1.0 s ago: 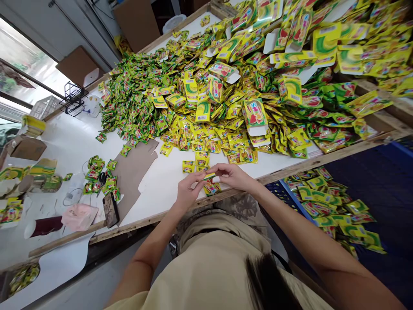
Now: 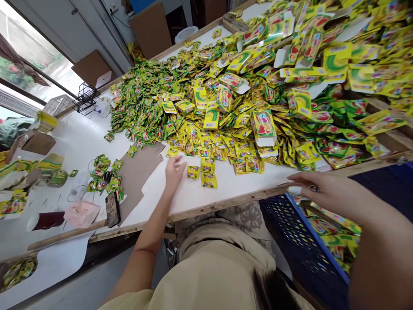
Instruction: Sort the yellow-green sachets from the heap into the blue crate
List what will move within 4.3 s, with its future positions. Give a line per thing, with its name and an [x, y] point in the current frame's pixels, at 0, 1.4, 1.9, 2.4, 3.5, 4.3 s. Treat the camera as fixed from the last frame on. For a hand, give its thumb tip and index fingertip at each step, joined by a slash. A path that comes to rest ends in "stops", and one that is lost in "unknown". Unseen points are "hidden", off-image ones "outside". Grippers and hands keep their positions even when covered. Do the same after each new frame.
bunch of yellow-green sachets: hidden [207, 165] [208, 163] [209, 164] [228, 167] [239, 150]
left hand: [187, 160]/[184, 155] [217, 170]/[212, 162] [218, 167]/[213, 161] [215, 165]/[213, 162] [213, 146]/[212, 146] [216, 174]/[215, 166]

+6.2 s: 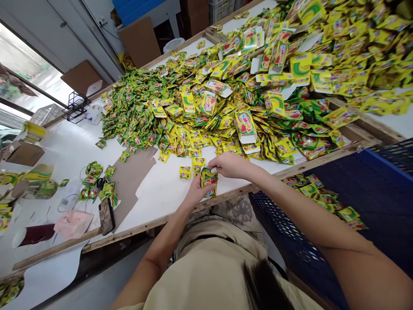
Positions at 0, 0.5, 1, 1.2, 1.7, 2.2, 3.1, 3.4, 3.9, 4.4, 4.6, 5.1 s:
left hand: [216, 185]/[213, 175] [219, 184]/[215, 177] [220, 184]/[217, 177] [219, 184]/[215, 177] [218, 184]/[215, 179] [220, 183]/[217, 178] [201, 172]/[209, 172] [200, 174]/[198, 173] [203, 181]/[201, 176] [203, 176]/[203, 175] [203, 181]/[204, 176] [200, 183]/[199, 178]
right hand: [218, 168]/[211, 174] [217, 169]/[214, 172] [216, 168]/[212, 171] [214, 172]/[210, 175] [215, 169]/[209, 169] [216, 173]/[212, 179] [210, 178]/[209, 173] [204, 173]/[206, 172] [205, 179]/[206, 176] stops

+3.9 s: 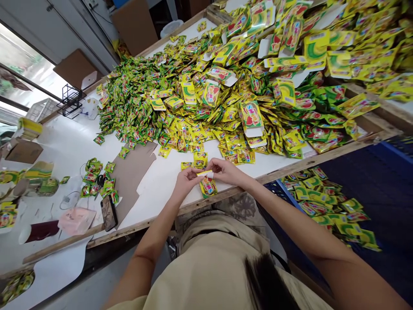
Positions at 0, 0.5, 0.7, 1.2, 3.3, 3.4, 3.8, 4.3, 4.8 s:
bunch of yellow-green sachets: hidden hidden hidden hidden [200, 161] [201, 161] [201, 165] [205, 168] [209, 166]
right hand: [207, 175]/[208, 172] [210, 173]/[211, 172] [212, 177]/[211, 173] [210, 176]/[207, 174] [203, 163]/[211, 160] [203, 165]/[210, 161] [209, 171]/[212, 166] [217, 167]/[206, 162] [209, 171]/[206, 163]

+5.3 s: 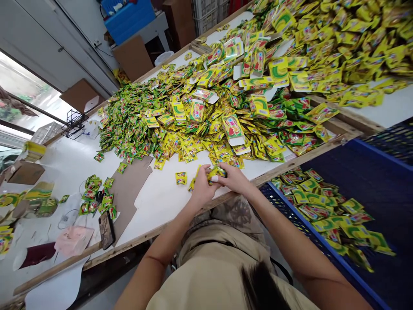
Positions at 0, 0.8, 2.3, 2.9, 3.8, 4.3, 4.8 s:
small watermelon-print carton: hidden [206, 159] [208, 185] [208, 186] [202, 189] stops
bunch of yellow-green sachets: [216, 173] [236, 164] [209, 171] [207, 177] [201, 178] stops
left hand: [220, 184]/[209, 165] [213, 166]/[207, 153] [219, 190]/[204, 178] [215, 193]/[205, 179] [212, 193]/[211, 187] stops
right hand: [213, 176]/[216, 174] [236, 164]/[237, 158] [212, 175]/[206, 168] [219, 176]/[204, 177] [210, 174]/[197, 173] [209, 178]/[203, 177] [208, 177]/[203, 176]

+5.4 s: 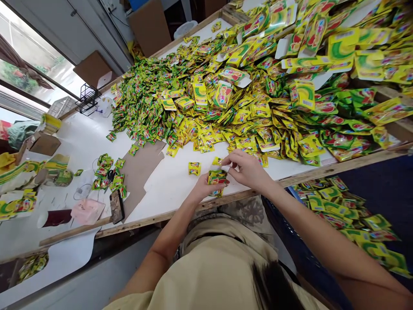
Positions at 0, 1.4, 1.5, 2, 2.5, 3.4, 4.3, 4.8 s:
left hand: [227, 186]/[225, 179] [231, 189]/[225, 181] [231, 188]/[226, 182] [231, 187]/[226, 181] [227, 184]/[225, 176] [212, 176]/[208, 173] [212, 178]/[210, 175] [212, 182]/[212, 180]
right hand: [229, 168]/[222, 168] [230, 174]/[229, 176] [231, 174]/[230, 176] [229, 178]/[221, 178] [232, 171]/[228, 169] [214, 174]/[216, 172] [215, 174]/[218, 174] [218, 181]/[214, 178]

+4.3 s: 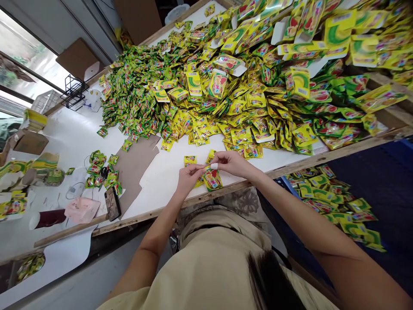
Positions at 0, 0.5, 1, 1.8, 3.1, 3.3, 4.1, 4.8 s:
bunch of yellow-green sachets: hidden hidden hidden [216, 164] [205, 159] [205, 160] [208, 163] [216, 155]
left hand: [207, 171]/[206, 168] [208, 176]/[208, 173] [196, 176]/[187, 161] [175, 135]/[173, 131] [218, 167]/[211, 160] [216, 166]/[212, 163] [215, 163]/[209, 158] [203, 147]/[205, 147]
right hand: [210, 168]/[213, 167] [213, 174]/[210, 171] [290, 163]/[286, 158] [220, 161]/[216, 156] [214, 157]/[212, 159] [211, 159]/[212, 160] [215, 156]/[222, 163] [216, 155]/[221, 156]

